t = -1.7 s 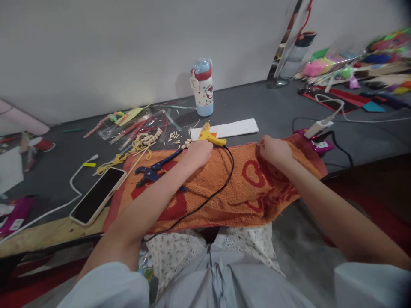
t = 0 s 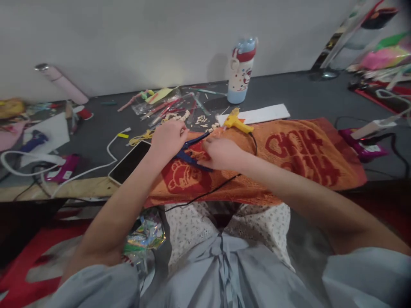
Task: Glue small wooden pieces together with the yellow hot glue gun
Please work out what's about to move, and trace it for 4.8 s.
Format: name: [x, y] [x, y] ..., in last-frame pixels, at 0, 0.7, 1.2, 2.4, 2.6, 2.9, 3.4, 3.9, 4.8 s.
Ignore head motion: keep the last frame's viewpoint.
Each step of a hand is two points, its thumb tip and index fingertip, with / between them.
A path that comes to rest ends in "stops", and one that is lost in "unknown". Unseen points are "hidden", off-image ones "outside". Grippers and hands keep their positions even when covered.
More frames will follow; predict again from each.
blue cutting pliers: [189, 153] [187, 154] [185, 158] [204, 134] [205, 119] stops
small glued wooden piece: hidden hidden [186, 180] [179, 141] [184, 120] [188, 114] [185, 115] [185, 118] [189, 119]
left hand: [187, 130]/[185, 133] [189, 171]/[189, 165] [191, 170]/[185, 179] [178, 138]/[181, 137] [183, 118]/[182, 121] [191, 110]/[187, 113] [192, 112]/[188, 116] [190, 111]/[187, 119] [191, 115]/[187, 121]
right hand: [200, 160]/[206, 149] [195, 142]/[197, 141] [187, 152]/[195, 143] [208, 145]/[208, 143] [210, 135]/[207, 125] [213, 140]/[213, 121] [214, 144]/[215, 122] [214, 142]/[213, 123] [213, 138]/[212, 127]

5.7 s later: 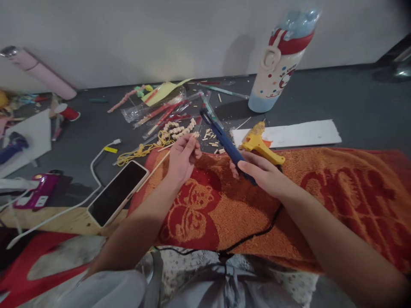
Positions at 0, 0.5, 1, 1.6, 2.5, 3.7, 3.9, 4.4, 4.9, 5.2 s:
blue cutting pliers: [224, 141] [215, 151] [213, 150] [213, 149] [239, 138] [261, 123] [250, 134] [249, 141] [247, 148] [244, 147]
small glued wooden piece: [195, 135] [189, 138] [190, 142] [191, 141] [213, 150] hidden hidden hidden hidden hidden
left hand: [197, 134]/[194, 140] [194, 132]/[194, 146] [193, 133]/[196, 149] [191, 131]/[195, 147] [212, 154]/[211, 154] [205, 155]/[208, 154] [204, 156]/[206, 155] [205, 156]/[204, 158] [197, 168]/[198, 169] [194, 172]/[200, 170]
right hand: [234, 162]/[228, 164] [225, 183]/[227, 154] [223, 181]/[225, 152] [224, 176]/[224, 153] [244, 157]/[237, 159] [272, 142]/[256, 149] [261, 149]/[248, 154] [257, 149]/[246, 156] [255, 153]/[248, 160] [252, 155]/[247, 162]

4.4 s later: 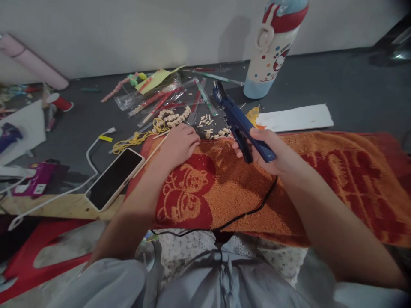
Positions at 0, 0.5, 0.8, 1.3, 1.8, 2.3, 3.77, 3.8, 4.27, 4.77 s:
blue cutting pliers: [239, 121] [237, 129] [235, 128] [235, 128] [240, 114] [238, 121] [231, 125] [231, 125] [231, 125] [235, 120]
long thin wooden stick: [156, 148] [156, 148] [156, 148] [156, 148] [156, 148] [158, 142] [180, 152] [178, 154] [195, 151] [200, 128]
left hand: [199, 143]/[199, 145] [191, 154]/[193, 156] [188, 158]/[195, 156] [191, 153]/[196, 150] [152, 139]/[157, 130] [154, 137]/[160, 137] [187, 155]/[186, 163] [186, 154]/[185, 162] [195, 153]/[196, 149] [202, 126]/[203, 141]
right hand: [247, 128]/[237, 138] [244, 133]/[239, 141] [242, 134]/[238, 144] [242, 135]/[237, 145] [258, 126]/[236, 139] [256, 126]/[227, 143] [248, 135]/[224, 147] [248, 135]/[224, 147] [247, 134]/[226, 146] [249, 131]/[227, 141]

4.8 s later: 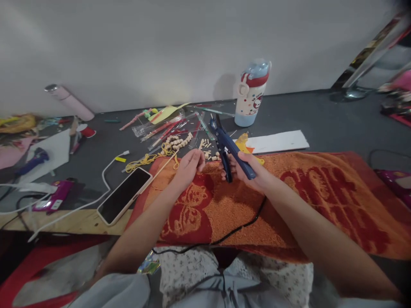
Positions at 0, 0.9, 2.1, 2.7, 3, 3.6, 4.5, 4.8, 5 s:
blue cutting pliers: [227, 145] [214, 156] [239, 133] [248, 132] [250, 132] [255, 130] stops
long thin wooden stick: [200, 151] [194, 157] [189, 153] [198, 160] [200, 154] [221, 156] hidden hidden hidden
left hand: [202, 149]/[203, 160] [212, 160]/[207, 154] [193, 151]/[200, 152] [199, 163]/[201, 165] [200, 159]/[199, 155] [213, 157]/[212, 159] stops
right hand: [237, 152]/[222, 160] [219, 170]/[213, 170] [237, 157]/[231, 154] [244, 148]/[237, 150] [245, 147]/[239, 150] [248, 142]/[244, 148] stops

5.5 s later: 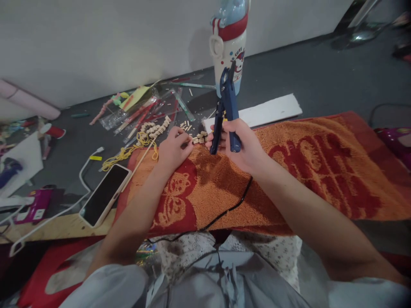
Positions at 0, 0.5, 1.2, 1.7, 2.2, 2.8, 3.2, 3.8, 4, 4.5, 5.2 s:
blue cutting pliers: [229, 103] [203, 121] [185, 143] [184, 143] [183, 143] [182, 142] [187, 137] [182, 133] [181, 134] [182, 136] [181, 138]
long thin wooden stick: hidden [162, 132] [150, 133] [155, 137] [157, 137] [157, 136] [160, 133] [157, 124] [156, 126] [156, 132] [154, 134]
left hand: [189, 143]/[190, 143] [169, 134]/[165, 135] [156, 132]/[147, 140] [161, 135]/[151, 141] [161, 136]/[151, 141] [158, 138]/[151, 141] [158, 134]/[153, 134] [192, 152]/[194, 139] [192, 151]/[191, 140] [192, 149]/[192, 143] [188, 152]/[190, 144]
right hand: [220, 122]/[217, 128] [203, 159]/[202, 145] [201, 176]/[198, 144] [200, 176]/[198, 146] [200, 171]/[198, 149] [199, 169]/[197, 152] [197, 163]/[200, 151] [189, 166]/[185, 147] [188, 166]/[185, 151] [188, 166]/[188, 156] [188, 170]/[189, 151]

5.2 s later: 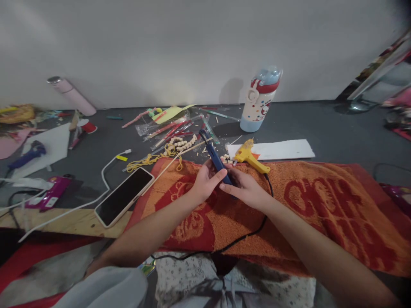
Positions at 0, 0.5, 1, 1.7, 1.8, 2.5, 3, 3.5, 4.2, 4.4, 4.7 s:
blue cutting pliers: [214, 156] [215, 156] [216, 157] [220, 155] [220, 155] [232, 150] [221, 157] [219, 159] [222, 156] stops
long thin wooden stick: [194, 147] [195, 147] [196, 148] [197, 146] [197, 146] [206, 138] [202, 149] stops
left hand: [227, 169]/[223, 162] [229, 171]/[222, 162] [230, 173]/[224, 161] [206, 149]/[206, 145] [205, 149]/[205, 148] [171, 133]/[174, 131] [198, 154]/[204, 153] [193, 157]/[203, 150] [201, 153]/[205, 154] [202, 152]/[206, 151] [202, 152]/[207, 155]
right hand: [218, 185]/[216, 168] [219, 184]/[217, 164] [222, 183]/[220, 171] [222, 179]/[223, 176] [222, 179]/[223, 176] [229, 170]/[236, 172] [228, 177]/[233, 174] [224, 183]/[224, 173] [230, 179]/[234, 171] stops

